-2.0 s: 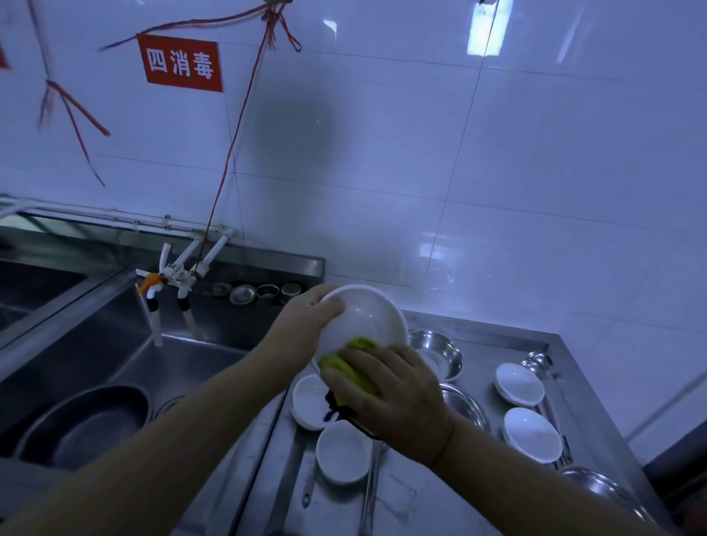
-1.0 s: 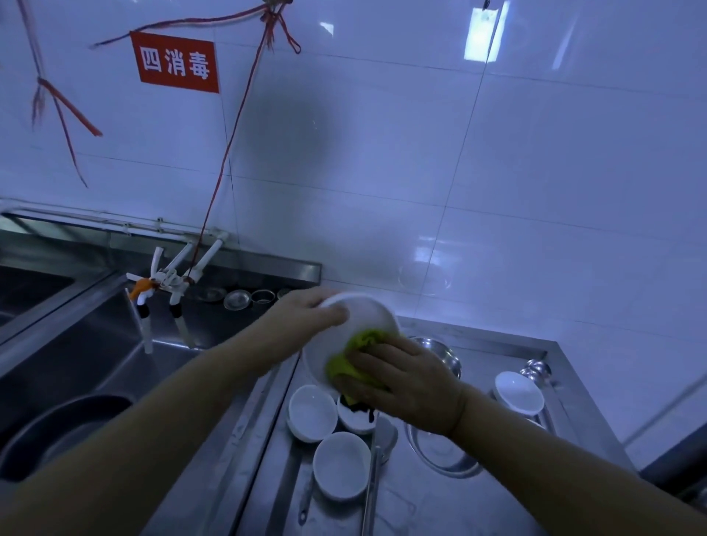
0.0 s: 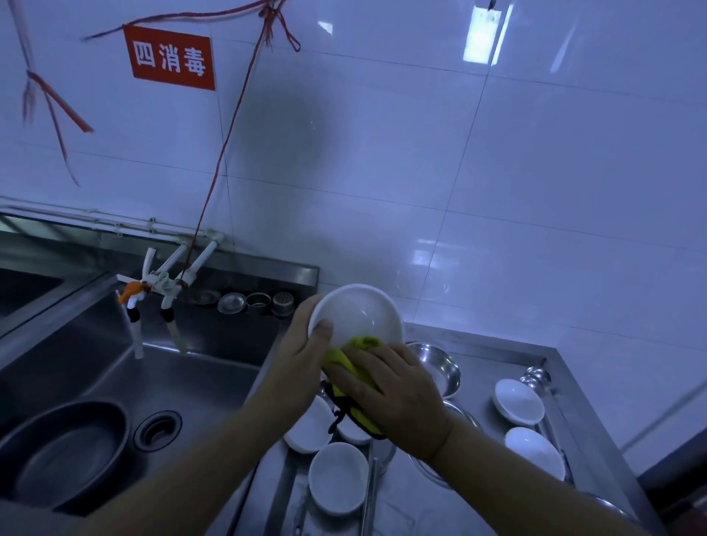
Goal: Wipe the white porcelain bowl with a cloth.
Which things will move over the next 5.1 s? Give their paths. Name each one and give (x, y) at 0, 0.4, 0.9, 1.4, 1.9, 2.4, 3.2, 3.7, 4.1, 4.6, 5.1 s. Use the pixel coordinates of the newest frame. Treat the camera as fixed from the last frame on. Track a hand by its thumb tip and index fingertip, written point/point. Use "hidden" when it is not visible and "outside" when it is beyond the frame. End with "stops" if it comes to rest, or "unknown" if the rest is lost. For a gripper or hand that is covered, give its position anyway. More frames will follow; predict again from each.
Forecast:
white porcelain bowl: (356, 327) (341, 328) (334, 361) (322, 370) (334, 371) (360, 356) (380, 360) (371, 358) (370, 335) (358, 326) (376, 343)
yellow cloth with black trim: (353, 378) (353, 382) (360, 397) (341, 410) (345, 401) (381, 400) (397, 342) (394, 349) (421, 368) (401, 345) (421, 350)
left hand: (331, 313)/(341, 295) (327, 339)/(328, 314) (321, 337)/(336, 316) (316, 334)/(334, 321) (313, 361)/(340, 331) (312, 427)/(334, 413) (378, 378)/(393, 370) (361, 362)/(378, 352) (343, 343)/(359, 329) (329, 330)/(347, 311) (352, 338)/(375, 328)
right hand: (337, 376)/(332, 355) (337, 379)/(327, 363) (335, 363)/(327, 354) (339, 428)/(316, 403) (340, 402)/(332, 395) (372, 402)/(359, 384) (378, 357)/(365, 336) (371, 326)/(361, 300) (425, 313)/(418, 286) (401, 352)/(385, 330) (421, 315)/(409, 287)

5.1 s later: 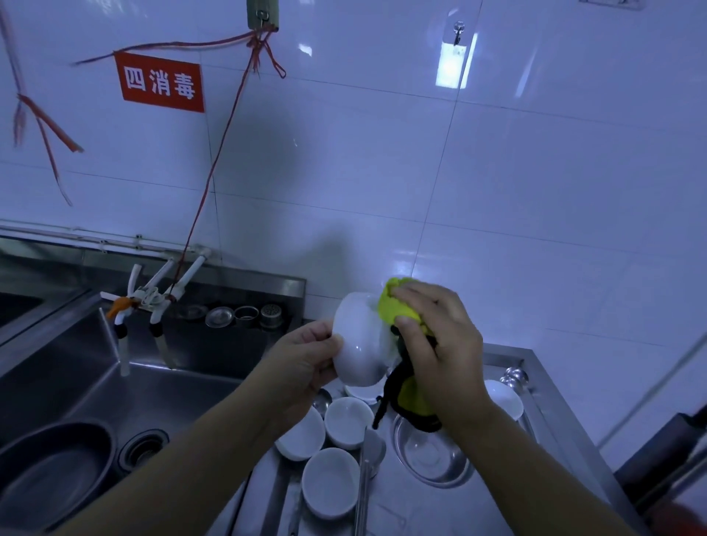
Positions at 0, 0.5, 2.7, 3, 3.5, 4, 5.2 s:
white porcelain bowl: (363, 339) (358, 303) (347, 385) (379, 389) (445, 419) (516, 437) (515, 447)
white porcelain bowl: (504, 400) (504, 400) (504, 400) (504, 400) (504, 400) (504, 400) (500, 376)
yellow cloth with black trim: (403, 343) (390, 346) (381, 389) (384, 425) (516, 442) (610, 437) (610, 411)
left hand: (342, 337)/(363, 326) (332, 303)/(345, 294) (352, 329)/(353, 350) (355, 352)/(366, 367) (428, 401)/(425, 401) (499, 417)/(492, 420) (495, 386)/(484, 385)
right hand: (402, 312)/(391, 288) (374, 361)/(375, 340) (370, 409)/(369, 414) (362, 429)/(356, 426) (515, 419)/(513, 402) (607, 418)/(612, 408) (603, 398)/(604, 385)

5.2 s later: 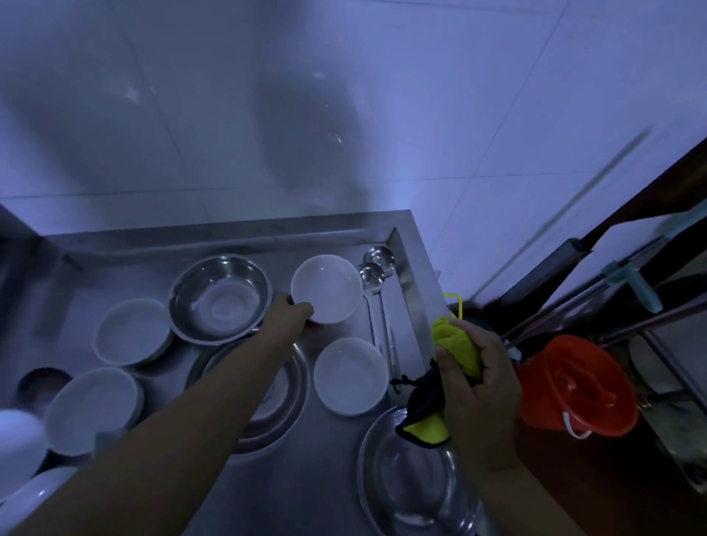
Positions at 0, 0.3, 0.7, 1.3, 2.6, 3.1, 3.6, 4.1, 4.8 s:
white porcelain bowl: (326, 290) (197, 322) outside hidden hidden hidden hidden hidden hidden
yellow cloth with black trim: (445, 376) (315, 399) outside hidden hidden hidden hidden hidden hidden
left hand: (315, 310)/(308, 305) (171, 349)/(169, 321) outside unknown
right hand: (441, 348)/(448, 323) (315, 356)/(321, 321) outside unknown

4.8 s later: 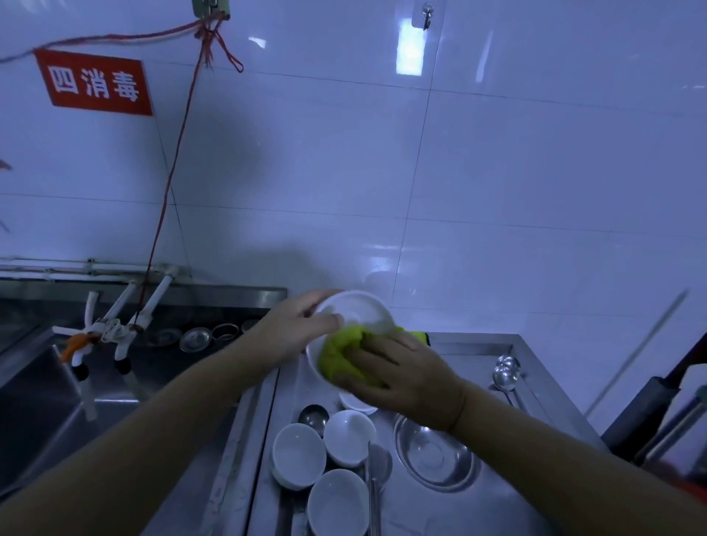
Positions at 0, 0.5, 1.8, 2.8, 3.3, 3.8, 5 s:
white porcelain bowl: (350, 337) (354, 346) (361, 344) (355, 308) (347, 311) (336, 312) (358, 315)
yellow cloth with black trim: (349, 356) (357, 363) (420, 343) (401, 337) (402, 323) (367, 314) (398, 360)
left hand: (343, 314)/(356, 294) (344, 317)/(363, 306) (341, 364)/(341, 367) (342, 330)/(348, 308) (336, 317)/(349, 302) (339, 304)/(349, 292) (331, 324)/(346, 307)
right hand: (354, 362)/(339, 360) (358, 367)/(348, 366) (429, 333)/(418, 294) (402, 294)/(398, 278) (398, 316)/(385, 308) (363, 316)/(345, 300) (410, 318)/(408, 312)

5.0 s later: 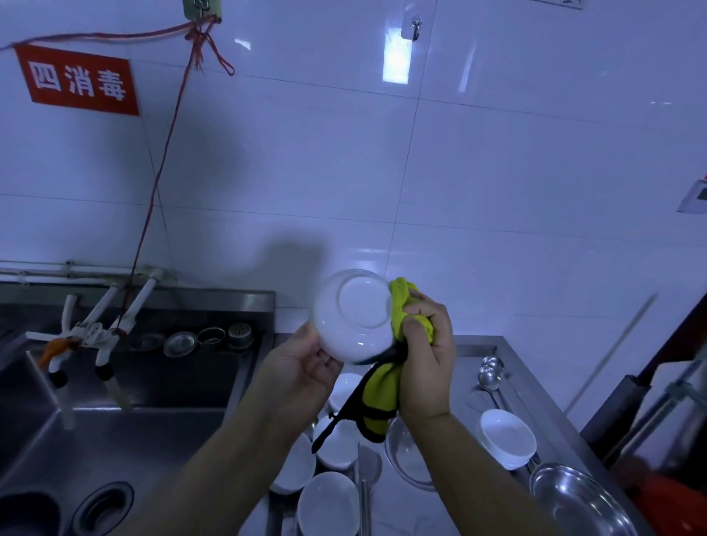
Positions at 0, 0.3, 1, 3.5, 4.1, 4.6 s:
white porcelain bowl: (357, 315) (385, 360) (504, 401) (508, 430) stops
yellow cloth with black trim: (392, 359) (418, 362) (604, 477) (407, 464) (326, 385) (317, 376)
stainless steel bowl: (389, 377) (389, 377) (389, 377) (307, 416) (316, 363) (336, 343)
left hand: (326, 325)/(339, 308) (369, 358)/(386, 349) (492, 410)/(503, 414) (262, 432)/(265, 393) (258, 390)/(267, 365) (276, 358)/(286, 346)
right hand: (404, 319)/(401, 313) (411, 320)/(402, 315) (608, 430)/(607, 425) (408, 408)/(404, 404) (305, 409)/(319, 390) (309, 423)/(295, 382)

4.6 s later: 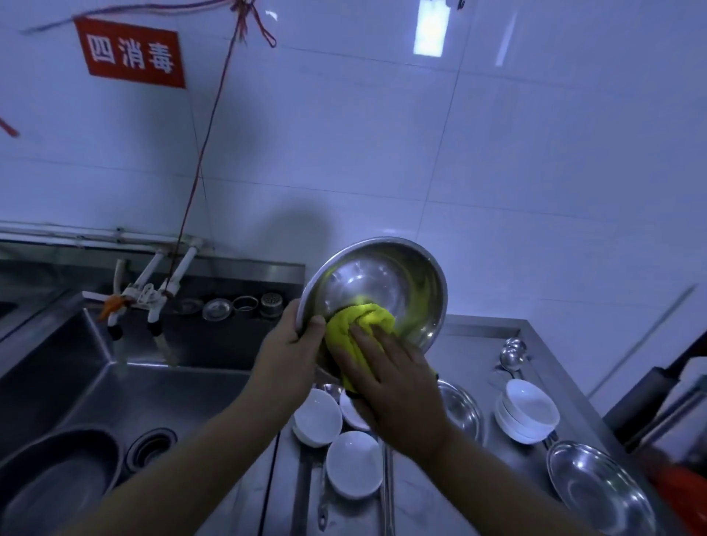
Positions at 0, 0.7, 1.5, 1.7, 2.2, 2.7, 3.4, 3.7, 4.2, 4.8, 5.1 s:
yellow cloth with black trim: (358, 335) (376, 354) (380, 311) (379, 356) (371, 358) (397, 334) (396, 314) (382, 325) (377, 315) (371, 318) (376, 334)
stainless steel bowl: (372, 308) (357, 325) (358, 346) (359, 333) (381, 319) (396, 298) (401, 273) (396, 282) (389, 273) (379, 276) (359, 299)
left hand: (324, 314)/(335, 303) (326, 345)/(326, 322) (330, 351)/(324, 345) (326, 336)/(324, 320) (334, 315)/(341, 304) (352, 317)/(362, 285) (363, 310)/(365, 274) (347, 312)/(359, 301) (357, 309)/(361, 297) (352, 309)/(358, 286) (321, 297)/(338, 280)
right hand: (349, 375)/(338, 338) (375, 344)/(402, 342) (383, 335)/(396, 331) (357, 382)/(360, 378) (346, 394)/(349, 344) (392, 344)/(383, 333) (386, 324)/(379, 313) (377, 339)/(366, 320) (365, 329)/(359, 311) (359, 327)/(355, 310) (366, 360)/(362, 328)

